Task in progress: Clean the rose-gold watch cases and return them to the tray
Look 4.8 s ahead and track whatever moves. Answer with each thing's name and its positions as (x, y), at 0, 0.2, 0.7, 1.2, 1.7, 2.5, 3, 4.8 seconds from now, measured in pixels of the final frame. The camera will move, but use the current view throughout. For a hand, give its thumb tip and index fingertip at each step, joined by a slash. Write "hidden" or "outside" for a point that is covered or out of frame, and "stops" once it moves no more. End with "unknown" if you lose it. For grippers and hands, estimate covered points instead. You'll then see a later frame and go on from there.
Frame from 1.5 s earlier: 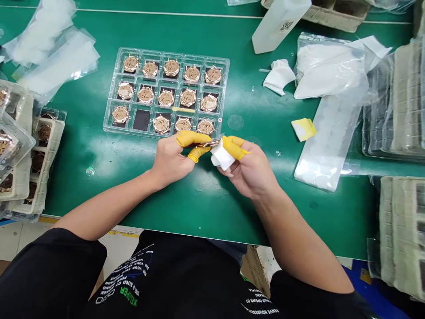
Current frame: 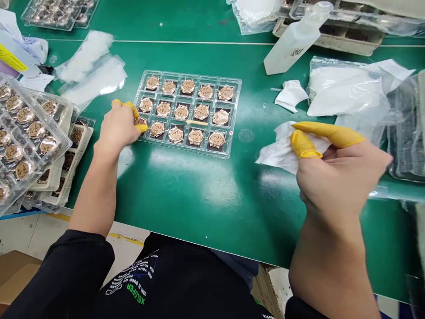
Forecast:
white wiping cloth: (282, 149) (264, 150) (229, 164) (222, 154) (235, 154) (233, 157) (228, 159) (245, 161)
rose-gold watch case: (139, 124) (157, 103) (208, 152) (204, 158) (212, 152) (217, 154) (211, 161) (142, 119)
left hand: (145, 132)/(132, 123) (177, 119)/(162, 105) (221, 160)/(217, 151) (214, 166)/(217, 159) (220, 160)/(215, 151) (213, 160)/(219, 154) (218, 166)/(218, 160) (146, 120)/(141, 115)
right hand: (266, 142)/(269, 127) (270, 142)/(270, 133) (227, 169)/(223, 165) (222, 163)/(226, 180) (239, 160)/(226, 149) (240, 161)/(228, 155) (230, 162)/(216, 156) (251, 151)/(246, 156)

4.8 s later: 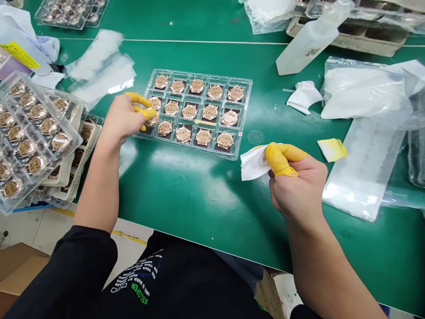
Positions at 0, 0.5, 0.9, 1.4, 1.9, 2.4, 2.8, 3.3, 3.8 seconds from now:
white wiping cloth: (256, 162) (276, 155) (289, 150) (278, 153) (266, 151) (253, 152) (250, 145) (235, 144) (248, 143)
rose-gold watch case: (230, 118) (230, 118) (234, 131) (243, 158) (236, 154) (233, 156) (233, 154) (234, 153) (231, 145)
left hand: (154, 118)/(149, 113) (154, 121)/(135, 110) (229, 120)/(228, 115) (252, 164)/(241, 148) (240, 164)/(241, 153) (234, 161)/(240, 154) (234, 161)/(236, 152) (231, 160)/(235, 150) (241, 153)/(232, 144)

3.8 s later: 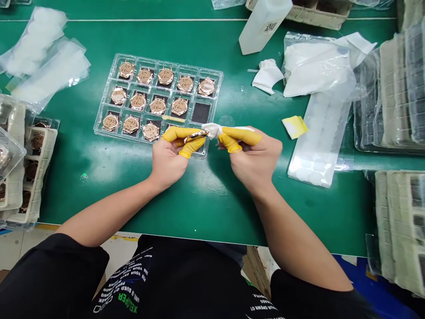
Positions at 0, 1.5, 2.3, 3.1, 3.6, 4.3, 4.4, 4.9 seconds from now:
white wiping cloth: (216, 131) (204, 142) (216, 126) (207, 129) (214, 139) (253, 121) (260, 123) (255, 140)
rose-gold watch case: (195, 136) (196, 152) (197, 137) (195, 146) (200, 140) (201, 116) stops
rose-gold watch case: (179, 106) (179, 106) (179, 106) (179, 106) (179, 106) (191, 119) (194, 121) (206, 134)
left hand: (208, 144)/(200, 135) (210, 156)/(208, 152) (211, 145)/(203, 134) (215, 155)/(205, 143) (212, 150)/(201, 139) (191, 107)/(190, 97) (182, 111)/(178, 103) (205, 137)/(200, 132)
right hand: (221, 138)/(214, 134) (219, 149)/(203, 144) (218, 141)/(216, 138) (216, 148)/(208, 142) (219, 144)/(212, 140) (265, 117)/(274, 102) (267, 118)/(271, 107) (252, 129)/(253, 116)

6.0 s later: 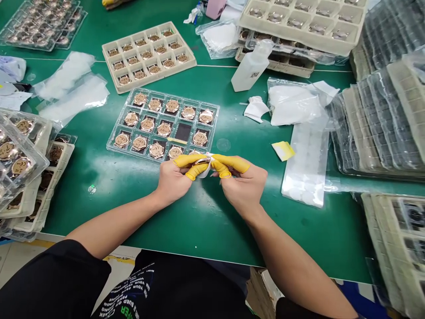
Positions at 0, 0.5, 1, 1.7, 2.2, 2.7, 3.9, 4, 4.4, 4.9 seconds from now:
white wiping cloth: (207, 166) (208, 167) (230, 152) (214, 162) (210, 161) (213, 162) (215, 159) (211, 163) (216, 159) (244, 140)
rose-gold watch case: (202, 160) (204, 159) (207, 164) (203, 168) (202, 170) (199, 154) (205, 159) (201, 157) (206, 160) (186, 136)
left hand: (207, 168)/(207, 158) (211, 169)/(209, 161) (214, 171)/(210, 164) (209, 175)/(210, 166) (209, 174)/(211, 166) (207, 162)/(199, 153) (212, 167)/(205, 157) (211, 164)/(201, 154) (216, 172)/(208, 161) (186, 136)/(187, 128)
right hand: (223, 165)/(212, 160) (214, 165)/(213, 159) (236, 148)/(232, 149) (223, 170)/(208, 162) (221, 170)/(208, 164) (218, 161)/(214, 158) (212, 164)/(211, 159) (209, 163)/(210, 159) (207, 165)/(212, 161) (246, 147)/(250, 138)

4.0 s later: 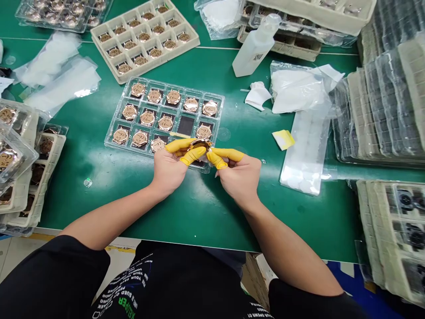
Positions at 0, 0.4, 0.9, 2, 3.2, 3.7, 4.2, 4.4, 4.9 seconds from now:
white wiping cloth: (211, 152) (215, 148) (245, 128) (246, 144) (232, 151) (227, 155) (213, 157) (205, 158) (209, 158)
rose-gold watch case: (200, 146) (205, 150) (183, 125) hidden (186, 130) stops
rose-gold watch case: (165, 123) (165, 123) hidden (188, 128) (213, 216) (199, 163) (202, 164) (198, 166) (199, 162)
left hand: (210, 153)/(199, 144) (215, 161)/(207, 150) (184, 125)/(185, 117) (196, 133)/(185, 127) (218, 225)/(223, 226) (211, 168)/(207, 161) (203, 169)/(206, 165) (200, 169)/(203, 167) (200, 165)/(206, 160)
right hand: (208, 153)/(209, 149) (206, 154)/(211, 151) (246, 134)/(251, 126) (249, 138)/(250, 131) (236, 142)/(237, 137) (235, 156)/(238, 147) (220, 165)/(208, 161) (221, 165)/(206, 164) (222, 163)/(209, 158)

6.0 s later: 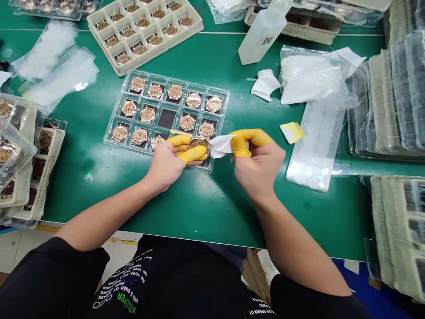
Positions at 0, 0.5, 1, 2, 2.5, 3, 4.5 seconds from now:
white wiping cloth: (221, 145) (213, 147) (211, 143) (215, 150) (214, 140) (207, 143) (244, 130)
rose-gold watch case: (199, 146) (195, 142) (202, 150) (206, 151) (204, 146) (202, 149) (171, 114)
left hand: (212, 152)/(201, 144) (209, 148)/(200, 143) (206, 158)/(205, 149) (201, 161)/(205, 149) (214, 161)/(202, 146) (212, 155)/(200, 146) (175, 119)/(171, 106)
right hand: (230, 138)/(224, 140) (215, 145)/(216, 138) (220, 153)/(209, 149) (227, 157)/(212, 154) (221, 151)/(215, 144) (211, 150)/(209, 146) (254, 131)/(258, 123)

